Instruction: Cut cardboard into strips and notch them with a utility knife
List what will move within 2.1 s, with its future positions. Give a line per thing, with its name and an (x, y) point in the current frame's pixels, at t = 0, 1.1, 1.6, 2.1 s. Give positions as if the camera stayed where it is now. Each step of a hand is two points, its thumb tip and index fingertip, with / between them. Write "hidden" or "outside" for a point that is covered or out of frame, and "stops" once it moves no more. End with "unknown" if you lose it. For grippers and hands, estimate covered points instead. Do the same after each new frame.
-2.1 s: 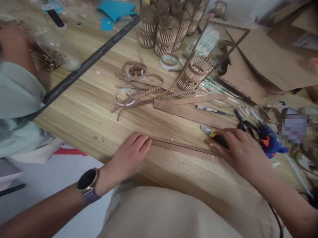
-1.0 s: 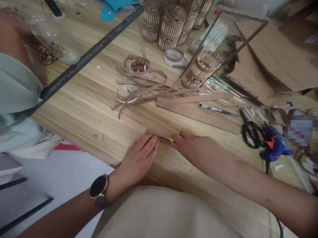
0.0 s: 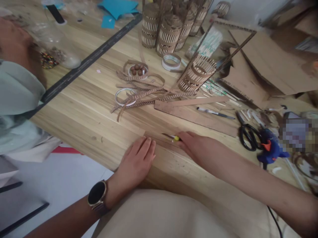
black and yellow utility knife: hidden (155, 137) (163, 141) hidden
long flat cardboard strip: (173, 146) (153, 140) (159, 141) (185, 151)

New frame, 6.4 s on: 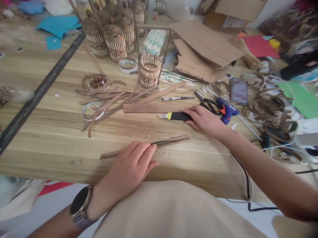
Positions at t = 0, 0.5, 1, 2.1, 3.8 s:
black and yellow utility knife: (181, 116) (188, 134) (175, 144) (185, 144) (181, 140)
left hand: (155, 161)/(155, 148) (147, 154)/(150, 152) (147, 155)/(151, 152) (146, 154)/(150, 153) (137, 151)/(141, 148)
right hand: (187, 121)/(182, 112) (190, 138)/(183, 134) (182, 143)/(183, 143) (203, 138)/(193, 142) (183, 141)/(183, 140)

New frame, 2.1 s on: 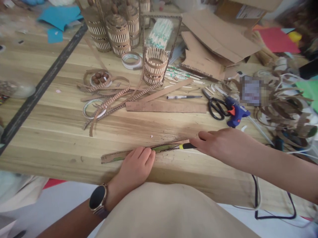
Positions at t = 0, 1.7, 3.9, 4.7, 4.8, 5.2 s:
black and yellow utility knife: (189, 145) (185, 141) hidden (175, 137) (173, 137) (170, 137)
long flat cardboard strip: (148, 149) (154, 145) (135, 135) (136, 138) stops
left hand: (149, 155)/(152, 154) (139, 152)/(143, 148) (147, 137)/(143, 143) (140, 141)/(145, 140) stops
right hand: (210, 141)/(199, 144) (187, 143)/(188, 141) unknown

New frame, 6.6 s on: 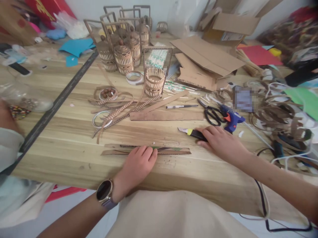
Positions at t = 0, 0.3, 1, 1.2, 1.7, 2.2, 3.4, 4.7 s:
long flat cardboard strip: (147, 151) (146, 154) (149, 168) (143, 174) (101, 203) (146, 118) stops
thin corrugated cardboard strip: (144, 146) (147, 145) (163, 130) (163, 130) (160, 131) (194, 153) (166, 108) (149, 117)
left hand: (149, 153)/(154, 151) (153, 157)/(157, 154) (150, 172)/(158, 166) (145, 177)/(155, 172) (122, 200)/(130, 205) (164, 131)/(161, 136) (172, 141)/(169, 142) (175, 139)/(165, 141)
right hand: (197, 139)/(195, 131) (173, 149)/(174, 148) (183, 140)/(177, 138) (177, 138)/(172, 138) (171, 140)/(173, 144) (224, 152)/(212, 152) (174, 146)/(173, 148) (175, 151)/(170, 153)

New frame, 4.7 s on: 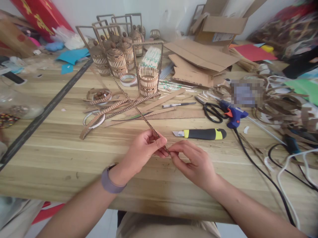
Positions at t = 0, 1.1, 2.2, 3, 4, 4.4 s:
thin corrugated cardboard strip: (141, 114) (132, 109) (117, 97) (130, 86) (125, 121) (131, 116)
left hand: (172, 137)/(162, 141) (170, 137)/(161, 140) (169, 139)/(164, 138) (162, 137)/(162, 140) (156, 139)/(157, 147) (157, 141)/(158, 149)
right hand: (173, 152)/(168, 154) (171, 151)/(167, 154) (171, 151)/(164, 151) (167, 144)/(164, 147) (163, 136)/(158, 140) (165, 138)/(160, 142)

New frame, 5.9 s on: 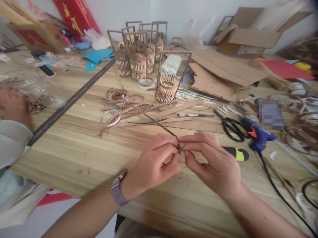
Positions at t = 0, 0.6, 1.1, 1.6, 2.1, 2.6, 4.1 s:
thin corrugated cardboard strip: (157, 122) (158, 113) (163, 109) (163, 111) (163, 111) (160, 112) (160, 114)
left hand: (177, 154)/(180, 161) (181, 152)/(181, 159) (174, 146)/(172, 152) (175, 148)/(173, 152) (171, 145)/(170, 152) (171, 144)/(168, 148) (168, 141)/(169, 144)
right hand: (185, 148)/(182, 153) (190, 153)/(185, 156) (183, 140)/(180, 145) (189, 141)/(185, 144) (180, 140)/(177, 141) (183, 136)/(181, 136) (180, 141)/(180, 141)

